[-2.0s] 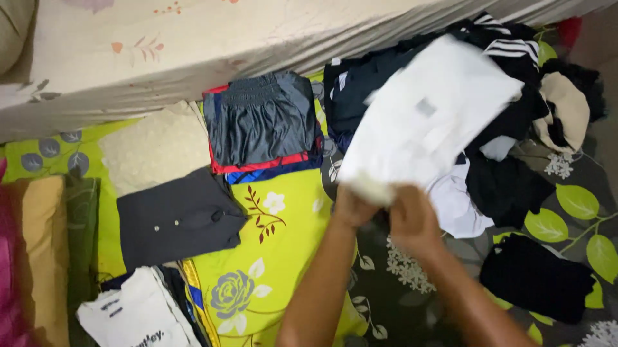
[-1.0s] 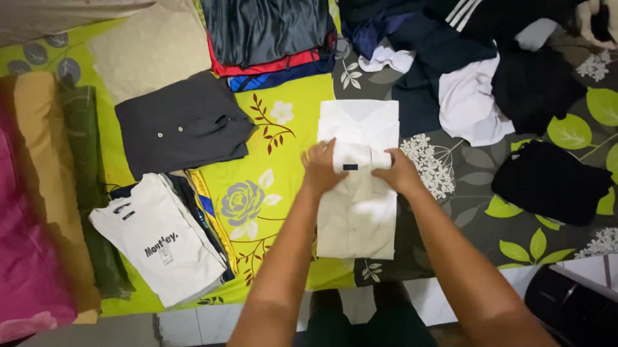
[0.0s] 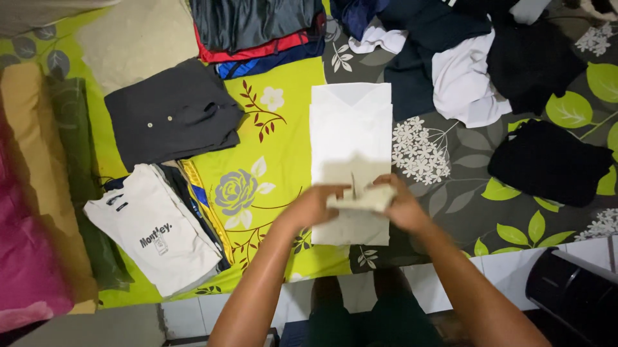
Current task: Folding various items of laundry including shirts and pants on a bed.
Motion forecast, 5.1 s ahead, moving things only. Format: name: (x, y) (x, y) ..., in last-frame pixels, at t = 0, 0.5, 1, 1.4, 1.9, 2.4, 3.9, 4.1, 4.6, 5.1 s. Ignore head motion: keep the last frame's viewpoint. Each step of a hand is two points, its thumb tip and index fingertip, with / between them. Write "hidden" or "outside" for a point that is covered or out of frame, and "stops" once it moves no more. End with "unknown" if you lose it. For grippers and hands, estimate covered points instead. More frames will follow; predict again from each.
white collared shirt: (351, 173) (354, 175) (351, 145) (353, 145) (356, 162) (328, 243) (248, 213) (226, 231) stops
dark gray buttoned shirt: (172, 116) (172, 116) (172, 116) (172, 116) (172, 116) (172, 116) (172, 116) (172, 116) (174, 123) (172, 139)
left hand: (335, 212)/(348, 188) (335, 182)/(341, 161) (330, 173)/(304, 163) (338, 211)/(314, 200) (333, 223)/(328, 218) (312, 294)/(310, 277) (267, 221)/(248, 213) (177, 182)/(159, 179) (128, 137)/(131, 138) (193, 171)/(183, 152)
right hand: (371, 214)/(375, 187) (381, 187)/(379, 168) (363, 160)/(373, 135) (338, 206)/(340, 179) (381, 203)/(395, 189) (374, 198)/(358, 198) (358, 262)/(336, 238) (354, 262)/(333, 240) (325, 235)/(330, 229) (225, 191)/(214, 189)

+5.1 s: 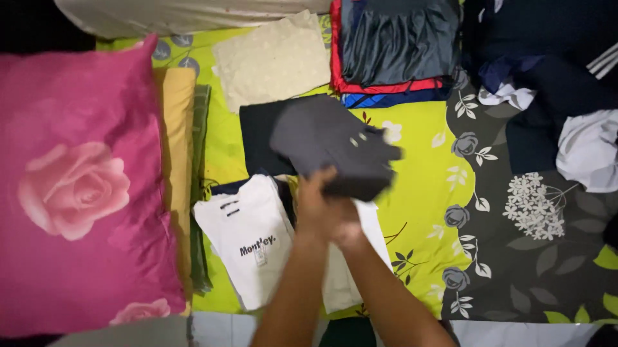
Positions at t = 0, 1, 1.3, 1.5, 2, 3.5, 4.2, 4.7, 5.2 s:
white collared shirt: (362, 253) (362, 253) (323, 202) (320, 199) (319, 183) (361, 97) (341, 110) stops
dark gray buttoned shirt: (336, 147) (350, 234) (357, 244) (356, 246) (357, 239) (293, 127) (271, 134) stops
left hand: (333, 178)/(323, 159) (357, 294)/(362, 283) (350, 305)/(341, 302) (345, 294)/(321, 300) (359, 304)/(359, 293) (245, 134)/(233, 126) (406, 233)/(382, 203) (430, 210)/(386, 200) (428, 207)/(384, 201)
right hand: (334, 201)/(320, 197) (363, 223)/(360, 211) (374, 230)/(377, 213) (374, 227)/(396, 206) (348, 209)/(352, 173) (339, 157)/(350, 147) (434, 255)/(437, 233) (515, 122)/(519, 109) outside

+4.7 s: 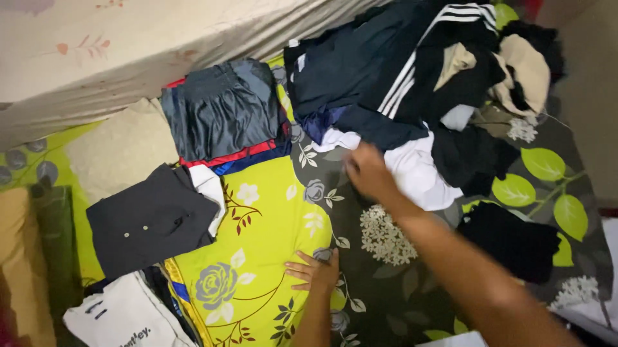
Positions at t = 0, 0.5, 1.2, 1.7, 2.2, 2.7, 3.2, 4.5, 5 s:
black track pants with white stripes: (425, 63) (425, 63) (394, 152) (357, 230) (342, 278) (346, 292) (313, 342) (356, 335) outside
left hand: (336, 251)/(294, 252) (335, 248)/(294, 253) (331, 244)/(294, 249) (380, 298)/(375, 279) outside/(285, 346) outside outside unknown
right hand: (348, 168)/(347, 157) (408, 77)/(434, 41) (400, 260)/(393, 247) outside/(351, 332) (357, 328)/(333, 315) outside outside unknown

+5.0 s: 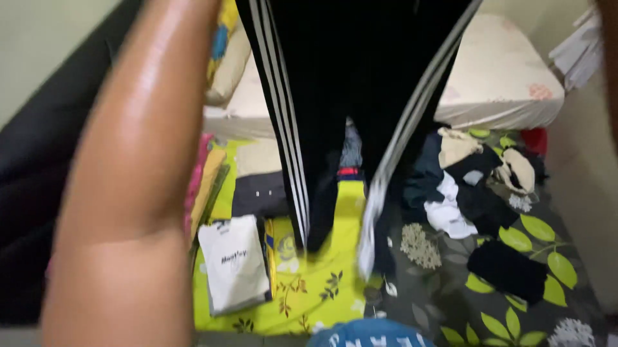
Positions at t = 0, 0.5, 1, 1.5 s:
black track pants with white stripes: (348, 77) (372, 110) (354, 152) (377, 189)
right hand: (491, 34)/(482, 23) (496, 94)/(481, 80) (427, 96)/(423, 81) (449, 80)/(440, 73)

